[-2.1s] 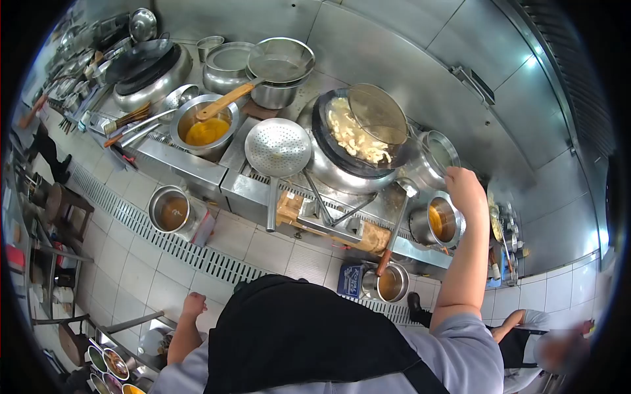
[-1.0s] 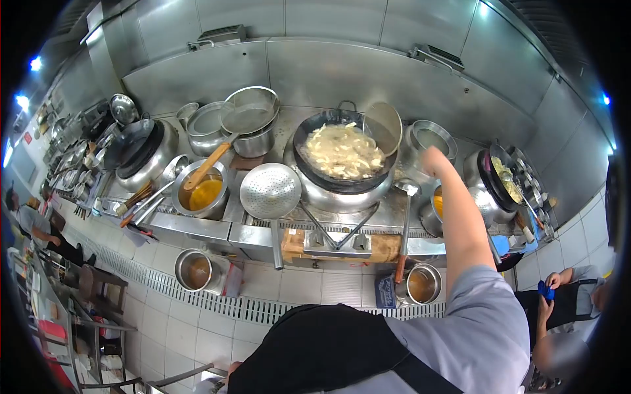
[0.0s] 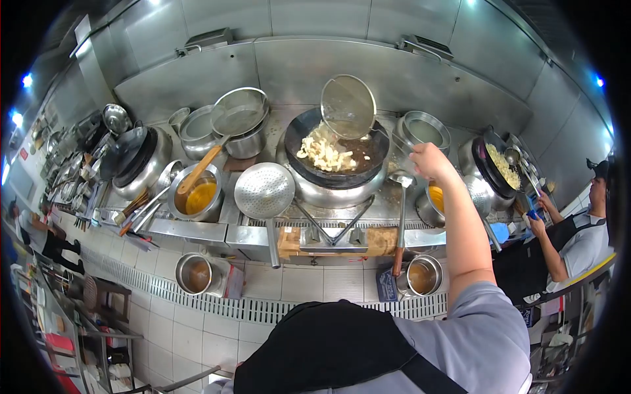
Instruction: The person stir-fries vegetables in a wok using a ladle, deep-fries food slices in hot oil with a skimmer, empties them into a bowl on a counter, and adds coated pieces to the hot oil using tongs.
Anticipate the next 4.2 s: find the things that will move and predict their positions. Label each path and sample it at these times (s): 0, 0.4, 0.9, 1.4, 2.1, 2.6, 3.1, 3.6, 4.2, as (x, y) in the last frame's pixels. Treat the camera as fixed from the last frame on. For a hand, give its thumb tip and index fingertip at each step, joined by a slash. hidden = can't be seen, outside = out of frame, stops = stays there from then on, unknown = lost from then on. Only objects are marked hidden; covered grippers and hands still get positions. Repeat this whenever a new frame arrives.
wire mesh strainer with metal handle: (348, 106) (370, 132) (331, 116) (352, 96) (368, 101) (323, 126) (330, 120) (338, 115) (369, 103)
batch of pale food slices: (326, 152) (325, 149) (315, 145) (332, 147) stops
right hand: (411, 155)/(414, 162) (404, 178)/(406, 181) (377, 172)/(374, 174) (410, 149)/(413, 150) (428, 160)/(423, 159) (381, 141)/(381, 141) (379, 126)/(380, 126) (394, 117)/(394, 117) (425, 125)/(426, 126)

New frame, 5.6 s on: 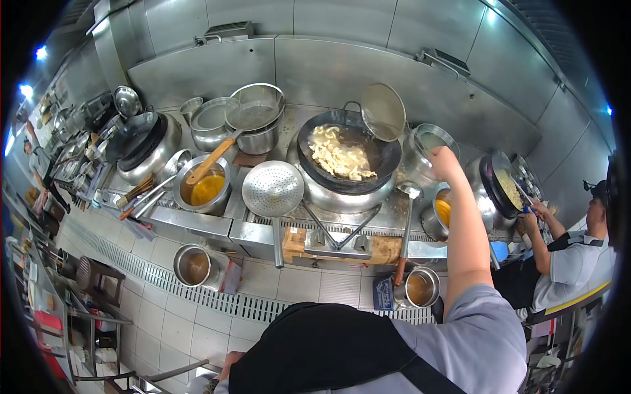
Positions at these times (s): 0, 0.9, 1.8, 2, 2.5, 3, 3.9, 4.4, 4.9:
wire mesh strainer with metal handle: (383, 112) (355, 115) (413, 147) (399, 116) (354, 121) (341, 141) (344, 134) (356, 113) (362, 127)
left hand: (244, 352)/(243, 357) (244, 357)/(243, 360) (244, 359)/(242, 362) (247, 359)/(245, 362) (245, 351)/(243, 353) (246, 368)/(245, 370) (250, 360)/(248, 361) (249, 364)/(248, 366) (244, 357)/(241, 357)
right hand: (430, 159)/(430, 163) (416, 167)/(416, 170) (439, 184)/(440, 184) (473, 163)/(466, 155) (425, 136)/(425, 137) (407, 134)/(407, 135) (397, 133)/(397, 132) (432, 123)/(431, 123) (423, 151)/(422, 150)

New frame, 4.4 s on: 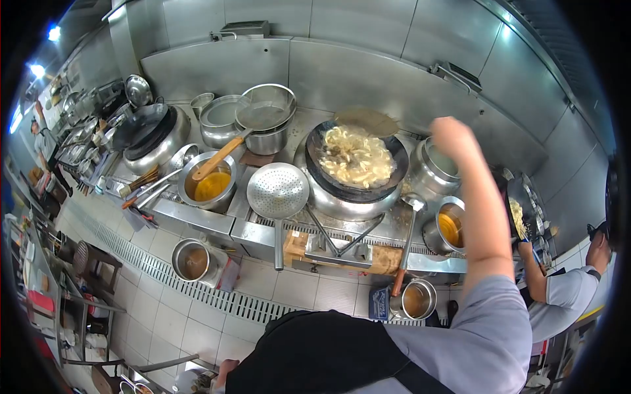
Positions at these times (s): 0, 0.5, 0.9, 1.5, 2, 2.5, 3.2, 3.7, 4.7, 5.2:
wire mesh strainer with metal handle: (367, 122) (371, 136) (393, 116) (368, 114) (357, 151) stops
steel ladle with wooden handle: (409, 238) (409, 238) (409, 238) (409, 238) (408, 241) (456, 206) (458, 170) (457, 162) (420, 238) (418, 240)
left hand: (240, 363)/(238, 364) (235, 355)/(233, 356) (244, 354)/(241, 354) (262, 350)/(257, 347) (256, 348)/(252, 349) (267, 315)/(263, 316) (272, 346)/(268, 348) (261, 340)/(257, 341) (241, 344)/(238, 344) (269, 346)/(265, 342)
right hand: (442, 138)/(441, 138) (431, 165)/(430, 164) (445, 161)/(443, 160) (427, 174)/(425, 171) (402, 274)/(409, 273) (449, 243)/(448, 245) (460, 173)/(462, 176) (459, 169)/(460, 172) (409, 275)/(418, 268) (394, 211)/(398, 200)

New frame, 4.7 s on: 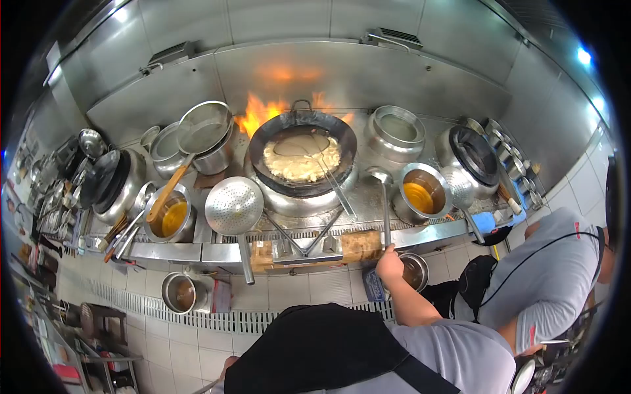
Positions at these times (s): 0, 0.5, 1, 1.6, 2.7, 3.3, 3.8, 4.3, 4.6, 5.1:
wire mesh strainer with metal handle: (301, 145) (302, 144) (334, 109) (298, 152) (293, 108) (340, 129) (304, 155) (331, 131) (310, 156) (299, 140)
large perforated steel skimmer: (234, 205) (234, 205) (234, 205) (234, 205) (242, 154) (223, 181) (214, 209) (217, 209) (218, 208) (221, 202)
batch of pale food slices: (301, 159) (301, 159) (301, 159) (285, 155) (285, 111) (226, 177) (217, 204) (220, 204) (221, 204) (223, 197)
left hand: (245, 361)/(243, 361) (271, 357)/(267, 353) (258, 354)/(255, 352) (229, 282)/(236, 284) (238, 219)/(236, 223) (222, 248)/(223, 253) (217, 278)/(220, 281) (218, 276)/(222, 280) (219, 274)/(223, 280) (220, 268)/(224, 273)
right hand: (384, 257)/(392, 247) (346, 198)/(349, 185) (389, 139)/(390, 142) (341, 180)/(342, 183) (344, 177)/(344, 178) (385, 159)/(387, 160) (349, 179)/(349, 182) (372, 166)/(375, 168) (362, 179)/(366, 179) (339, 179)/(342, 180)

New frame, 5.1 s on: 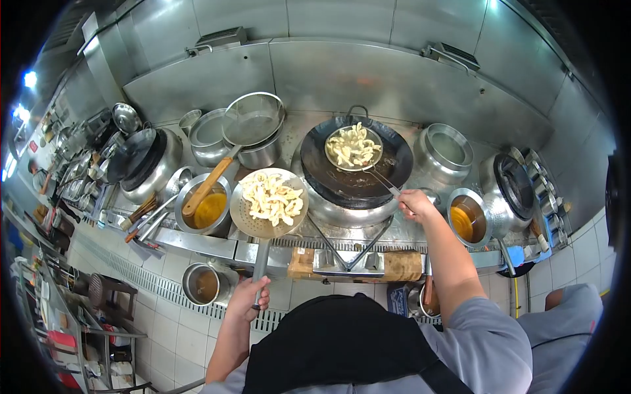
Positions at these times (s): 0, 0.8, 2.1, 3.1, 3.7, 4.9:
wire mesh strainer with metal handle: (354, 148) (367, 162) (269, 192) (436, 112) (353, 162) hidden
left hand: (263, 277)/(266, 282) (259, 278)/(261, 283) (273, 252)/(270, 257) (245, 325)/(254, 332) (258, 355)/(255, 357) outside
right hand: (398, 198)/(400, 199) (425, 202)/(430, 203) (346, 260)/(342, 242) (458, 195)/(456, 189) (425, 208)/(422, 204) (249, 288)/(256, 294)

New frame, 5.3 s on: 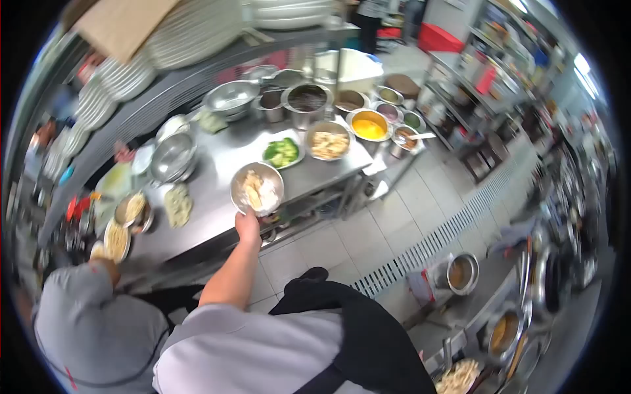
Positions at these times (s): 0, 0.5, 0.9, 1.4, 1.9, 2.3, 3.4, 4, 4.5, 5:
small steel bowl: (257, 188) (425, 268) (441, 317) (454, 334) (468, 391) outside outside outside outside outside
flour-coated food pieces: (254, 188) (424, 267) (442, 317) (462, 339) (487, 393) outside hidden hidden hidden hidden
left hand: (252, 206)/(253, 205) (406, 273)/(407, 267) (429, 308)/(433, 307) (453, 320)/(453, 321) (472, 375)/(471, 377) outside outside outside outside outside
right hand: (442, 355)/(424, 351) outside/(388, 379) outside outside outside outside unknown

